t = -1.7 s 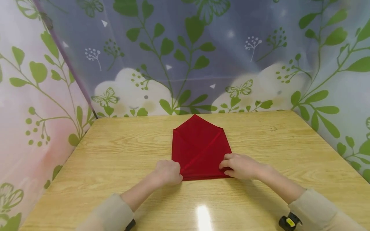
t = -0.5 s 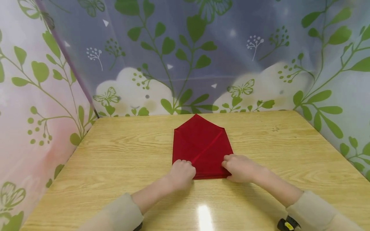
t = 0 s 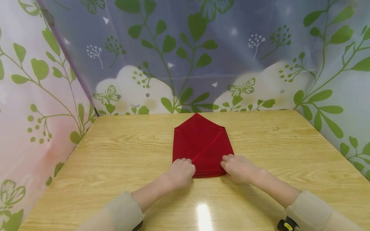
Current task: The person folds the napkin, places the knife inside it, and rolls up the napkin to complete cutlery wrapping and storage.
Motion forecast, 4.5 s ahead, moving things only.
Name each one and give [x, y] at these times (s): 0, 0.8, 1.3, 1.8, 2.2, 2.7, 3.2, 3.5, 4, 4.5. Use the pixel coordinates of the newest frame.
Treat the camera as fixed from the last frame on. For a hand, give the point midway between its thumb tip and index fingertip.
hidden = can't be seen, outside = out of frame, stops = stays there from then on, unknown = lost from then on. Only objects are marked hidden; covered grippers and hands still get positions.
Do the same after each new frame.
left hand: [187, 172] [187, 173] [185, 168] [185, 164] [185, 162] [188, 164] [188, 164] [188, 163] [189, 164] [190, 167]
right hand: [225, 168] [227, 167] [227, 166] [223, 162] [223, 160] [225, 158] [221, 159] [222, 164] stops

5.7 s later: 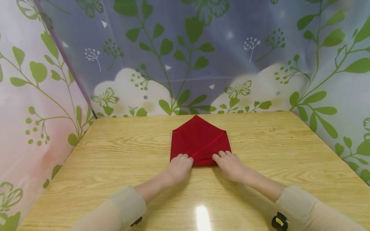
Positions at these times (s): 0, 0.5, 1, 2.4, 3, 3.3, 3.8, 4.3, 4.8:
left hand: [188, 164] [187, 162] [189, 161] [189, 161] [191, 160] [192, 158] [192, 157] [191, 156] [193, 154]
right hand: [216, 161] [215, 158] [215, 160] [213, 158] [213, 158] [212, 157] [213, 156] stops

